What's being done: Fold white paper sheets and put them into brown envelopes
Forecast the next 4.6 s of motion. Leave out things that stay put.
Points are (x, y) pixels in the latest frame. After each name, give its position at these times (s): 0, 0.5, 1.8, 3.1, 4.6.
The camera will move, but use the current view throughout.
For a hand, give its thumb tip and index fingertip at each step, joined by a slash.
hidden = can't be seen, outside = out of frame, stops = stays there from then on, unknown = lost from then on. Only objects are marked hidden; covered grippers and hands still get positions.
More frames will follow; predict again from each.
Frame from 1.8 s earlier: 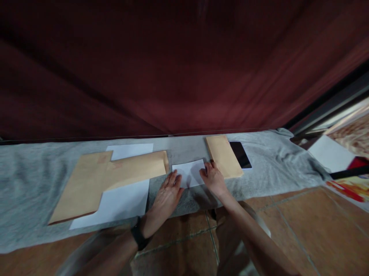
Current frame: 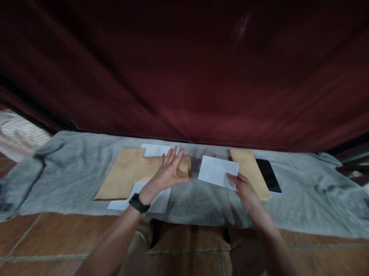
folded white paper sheet: (219, 172) (215, 175) (213, 172) (209, 172) (213, 177)
brown envelope: (164, 166) (164, 168) (171, 161) (178, 164) (189, 166)
left hand: (187, 179)/(183, 151) (177, 182)/(180, 155) (186, 174)/(187, 150) (193, 180)/(197, 155) (202, 182)/(209, 160)
right hand: (227, 174)/(224, 172) (224, 176)/(223, 177) (225, 175)/(220, 179) (215, 174)/(213, 180) (212, 173)/(212, 177)

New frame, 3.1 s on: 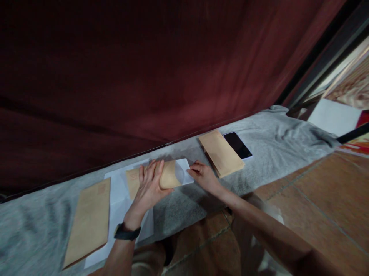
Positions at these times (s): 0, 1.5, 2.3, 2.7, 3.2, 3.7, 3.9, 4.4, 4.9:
folded white paper sheet: (182, 172) (189, 174) hidden hidden hidden hidden hidden hidden hidden
brown envelope: (152, 178) (165, 174) (170, 161) (175, 163) (172, 167) stops
left hand: (172, 186)/(162, 161) (180, 184)/(176, 161) (190, 182)/(176, 168) (181, 186)/(163, 170) (170, 193)/(170, 180) (170, 195)/(175, 186) (169, 195)/(176, 186) (180, 180)/(179, 168) (178, 175)/(179, 164)
right hand: (188, 171)/(189, 178) (186, 171)/(189, 174) (188, 168)/(190, 169) (191, 176)/(192, 175) (191, 184)/(184, 175) (188, 185)/(183, 178) (188, 184)/(184, 179) (188, 182)/(183, 180) (188, 182)/(180, 174)

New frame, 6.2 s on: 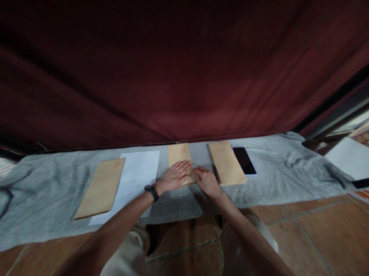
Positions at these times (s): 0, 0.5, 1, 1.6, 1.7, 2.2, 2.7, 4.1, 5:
brown envelope: (181, 163) (180, 163) (180, 165) (181, 162) (181, 163) (181, 162) (181, 162) (177, 174) (181, 175)
left hand: (189, 177)/(192, 166) (186, 189)/(193, 183) (188, 153)/(189, 145) (188, 179)/(191, 167) (189, 187)/(191, 172) (183, 181)/(186, 181) (174, 172)/(170, 167) (170, 167)/(170, 159) (184, 160)/(186, 152)
right hand: (199, 175)/(192, 175) (193, 178)/(188, 173) (192, 180)/(188, 174) (194, 176)/(189, 174) (195, 175)/(190, 173) (199, 172)/(197, 176) (199, 175)/(197, 177) (196, 178)/(196, 178) (193, 184)/(190, 177)

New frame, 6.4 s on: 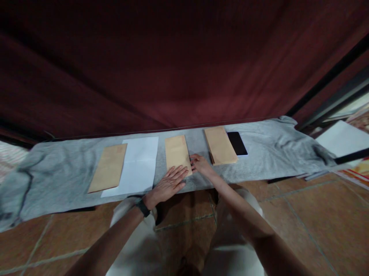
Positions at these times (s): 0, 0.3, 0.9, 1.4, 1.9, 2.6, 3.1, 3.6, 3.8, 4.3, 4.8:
brown envelope: (178, 156) (178, 156) (178, 155) (178, 153) (179, 141) (176, 150) stops
left hand: (185, 185)/(189, 172) (179, 166)/(184, 159) (183, 168)/(187, 159) (182, 174)/(183, 162) (181, 152)/(182, 150) (174, 160)/(171, 156) (170, 161)/(165, 153) (171, 155)/(174, 149) (181, 147)/(184, 141) (183, 151)/(185, 143) (177, 174)/(183, 165)
right hand: (193, 161)/(188, 159) (193, 162)/(188, 159) (192, 161)/(188, 159) (186, 164)/(182, 163) (178, 167)/(175, 161) (192, 158)/(186, 155) (189, 163)/(183, 162) (188, 165)/(181, 161) (187, 164)/(181, 161) (187, 164)/(182, 162) (187, 171)/(181, 165)

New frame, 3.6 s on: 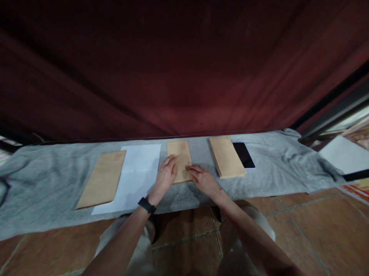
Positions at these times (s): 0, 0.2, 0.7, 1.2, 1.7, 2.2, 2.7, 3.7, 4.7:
left hand: (176, 165)/(178, 159) (186, 157)/(189, 150) (188, 161)/(190, 152) (182, 187)/(188, 177) (179, 186)/(183, 180) (178, 181)/(181, 184) (178, 182)/(178, 184) (179, 179)/(178, 181) (175, 189)/(182, 180)
right hand: (193, 177)/(186, 172) (193, 176)/(186, 172) (193, 177)/(187, 174) (192, 184)/(186, 177) (193, 183)/(188, 180) (191, 179)/(188, 179) (190, 179)/(188, 177) (189, 177)/(188, 176) (187, 194)/(188, 179)

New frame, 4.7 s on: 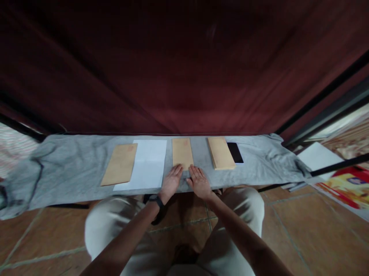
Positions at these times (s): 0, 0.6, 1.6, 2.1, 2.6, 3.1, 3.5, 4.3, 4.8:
brown envelope: (182, 153) (182, 153) (183, 152) (182, 155) (182, 152) (183, 152) (182, 153) (182, 152) (193, 144)
left hand: (179, 176)/(184, 170) (182, 181)/(184, 170) (184, 172)/(186, 163) (189, 148)/(190, 143) (188, 163)/(190, 156) (187, 166)/(189, 159) (186, 174)/(188, 165) (179, 167)/(177, 160) (194, 157)/(191, 150)
right hand: (188, 180)/(189, 168) (183, 179)/(184, 170) (185, 177)/(186, 167) (184, 177)/(186, 165) (184, 177)/(186, 167) (184, 178)/(186, 168) (184, 179)/(187, 168) (185, 178)/(185, 168) (197, 160)/(191, 163)

